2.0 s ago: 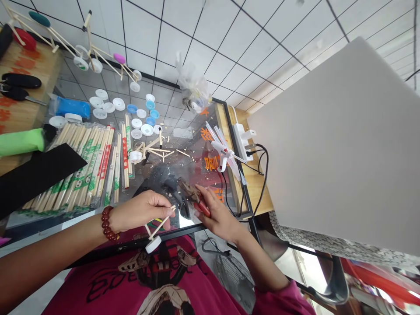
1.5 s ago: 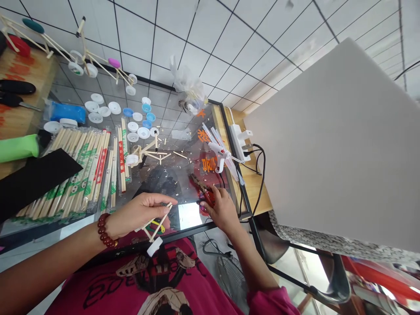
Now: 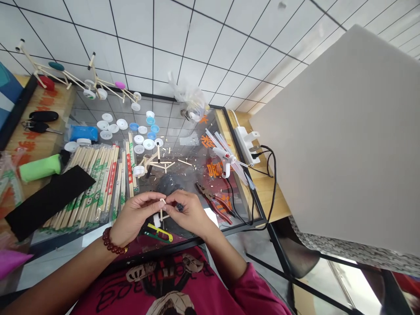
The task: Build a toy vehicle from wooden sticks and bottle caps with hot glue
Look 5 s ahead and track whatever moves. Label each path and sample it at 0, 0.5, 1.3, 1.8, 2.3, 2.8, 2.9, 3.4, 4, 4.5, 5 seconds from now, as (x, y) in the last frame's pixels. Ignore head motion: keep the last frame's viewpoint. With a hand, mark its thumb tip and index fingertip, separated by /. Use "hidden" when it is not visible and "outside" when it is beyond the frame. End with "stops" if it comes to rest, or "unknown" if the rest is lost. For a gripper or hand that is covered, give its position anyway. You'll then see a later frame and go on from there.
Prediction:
triangular stick frame with two cap wheels: (161, 214) (163, 218) (175, 216) stops
stick tricycle frame with handlebar and front wheel: (155, 163) (155, 163) (155, 163) (155, 163) (154, 166) (152, 164) (152, 165) (155, 164) (159, 162) (157, 162) (169, 167)
left hand: (166, 202)/(164, 197) (166, 200)/(165, 202) (150, 167)/(138, 143) (154, 172)/(148, 151) (153, 172)/(148, 150) (154, 192)/(166, 191) (145, 184)/(158, 180) (158, 166)/(151, 153) (169, 165)/(165, 154) (167, 192)/(175, 189) (162, 170)/(167, 162)
right hand: (162, 206)/(162, 208) (167, 208)/(165, 212) (177, 192)/(174, 187) (177, 174)/(171, 162) (174, 176)/(170, 163) (174, 172)/(172, 164) (173, 171)/(171, 165) (172, 172)/(169, 166) (175, 168)/(172, 165) (174, 167)/(172, 166) (173, 169)/(171, 168)

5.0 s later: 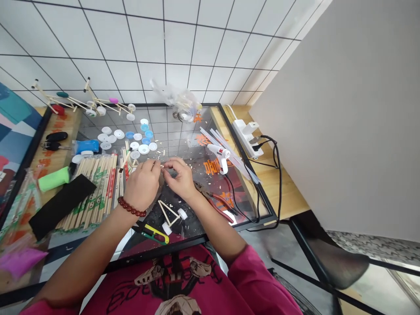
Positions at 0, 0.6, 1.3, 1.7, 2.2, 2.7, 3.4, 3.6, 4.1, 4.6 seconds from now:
stick tricycle frame with handlebar and front wheel: (161, 168) (152, 166) (149, 168) (147, 170) (148, 169) (148, 168) (147, 167) (148, 167) (147, 167) (141, 165)
left hand: (154, 172)/(160, 164) (146, 166)/(152, 163) (147, 171)/(155, 168) (154, 176)/(157, 171) (157, 175)/(158, 175) (157, 176)/(157, 175) (157, 175)/(157, 177) (156, 175)/(158, 177) (157, 175)/(161, 177) (160, 174)/(161, 174)
right hand: (164, 170)/(162, 169) (156, 166)/(152, 165) (160, 170)/(159, 157) (159, 173)/(157, 172) stops

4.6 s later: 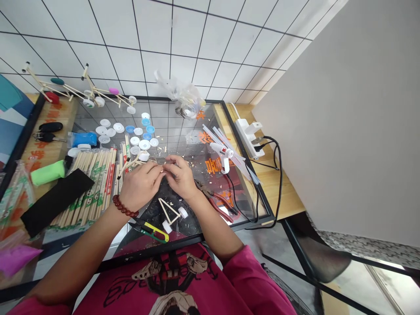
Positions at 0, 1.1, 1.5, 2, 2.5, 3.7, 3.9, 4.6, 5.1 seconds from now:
stick tricycle frame with handlebar and front wheel: (143, 162) (157, 154) (157, 154) (159, 154) (152, 149) (152, 153) stops
white hot glue gun: (222, 152) (222, 152) (222, 152) (222, 152) (222, 153) (196, 161) (195, 160) (199, 161) (199, 160)
left hand: (162, 171)/(163, 171) (147, 160)/(138, 138) (156, 158)/(153, 138) (155, 151)/(155, 151) (145, 139)/(145, 143) (144, 142)/(148, 146) stops
right hand: (164, 170)/(159, 169) (170, 165)/(168, 161) (172, 163)/(168, 160) (224, 176)/(230, 173) (213, 161)/(218, 161) (183, 167)/(188, 162) (182, 167)/(187, 162) (186, 167)/(190, 165) (186, 167)/(189, 164)

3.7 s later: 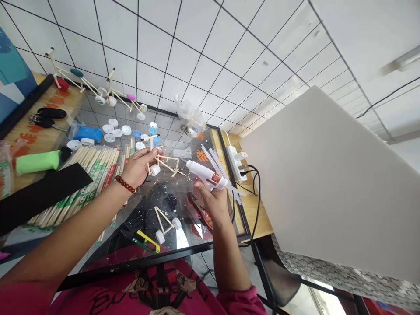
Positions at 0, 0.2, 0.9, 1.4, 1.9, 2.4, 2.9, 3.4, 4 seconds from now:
stick tricycle frame with handlebar and front wheel: (162, 161) (162, 160) (163, 161) (163, 160) (163, 160) (163, 160) (165, 159) (175, 164) (177, 170)
white hot glue gun: (207, 176) (206, 175) (208, 176) (208, 175) (205, 177) (206, 176) (216, 176) (230, 178) (221, 178)
left hand: (159, 150)/(159, 154) (160, 150)/(159, 154) (161, 151)/(160, 154) (161, 151)/(159, 155) (160, 149)/(158, 154) (161, 150)/(159, 153) (167, 159)/(164, 158) (175, 183)/(184, 191) (175, 196)/(193, 208)
right hand: (194, 180)/(196, 176) (192, 179)/(194, 175) (194, 180)/(195, 178) (195, 179)/(195, 177) (192, 182)/(193, 177) (193, 180)/(194, 177) (201, 179)/(202, 173) (213, 181)/(213, 172) (207, 183)/(210, 183)

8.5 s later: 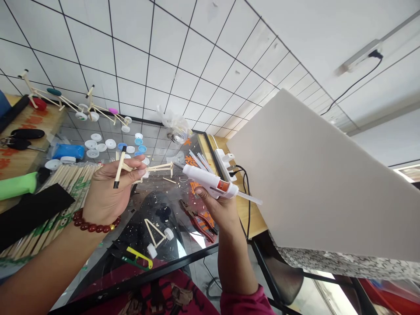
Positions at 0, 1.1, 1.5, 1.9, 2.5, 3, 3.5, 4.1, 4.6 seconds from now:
white hot glue gun: (211, 182) (212, 183) (210, 177) (206, 176) (203, 177) (204, 178) (208, 179) (207, 181) (208, 185)
left hand: (147, 169)/(136, 165) (149, 172)/(135, 163) (150, 172)/(142, 167) (154, 170)/(146, 165) (152, 171)/(148, 166) (155, 172)/(151, 160) (153, 171)/(146, 154) (126, 185)/(109, 163) (120, 195)/(114, 179)
right hand: (193, 188)/(196, 189) (194, 189)/(194, 182) (195, 184)/(196, 182) (194, 182)/(195, 183) (194, 184)/(195, 183) (195, 184)/(195, 183) (198, 184)/(199, 183) (199, 187)/(202, 182) unknown

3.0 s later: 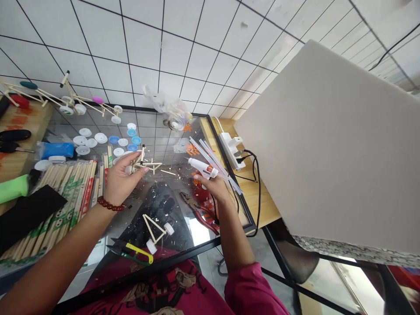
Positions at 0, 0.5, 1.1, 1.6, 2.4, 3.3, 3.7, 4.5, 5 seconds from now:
triangular stick frame with two cap wheels: (155, 230) (155, 230) (155, 230) (155, 230) (155, 230) (157, 232) (155, 226) (153, 216) (143, 211)
white hot glue gun: (204, 169) (208, 170) (209, 171) (209, 175) (208, 185) stops
left hand: (147, 166)/(142, 153) (143, 166)/(134, 147) (113, 184)/(88, 162) (110, 195)/(99, 179) (142, 221)/(147, 216) (147, 229)/(156, 221) (145, 223)/(151, 220) (140, 215)/(146, 214) (139, 214)/(136, 208)
right hand: (194, 176)/(196, 173) (198, 176)/(200, 174) (201, 178)/(204, 172) unknown

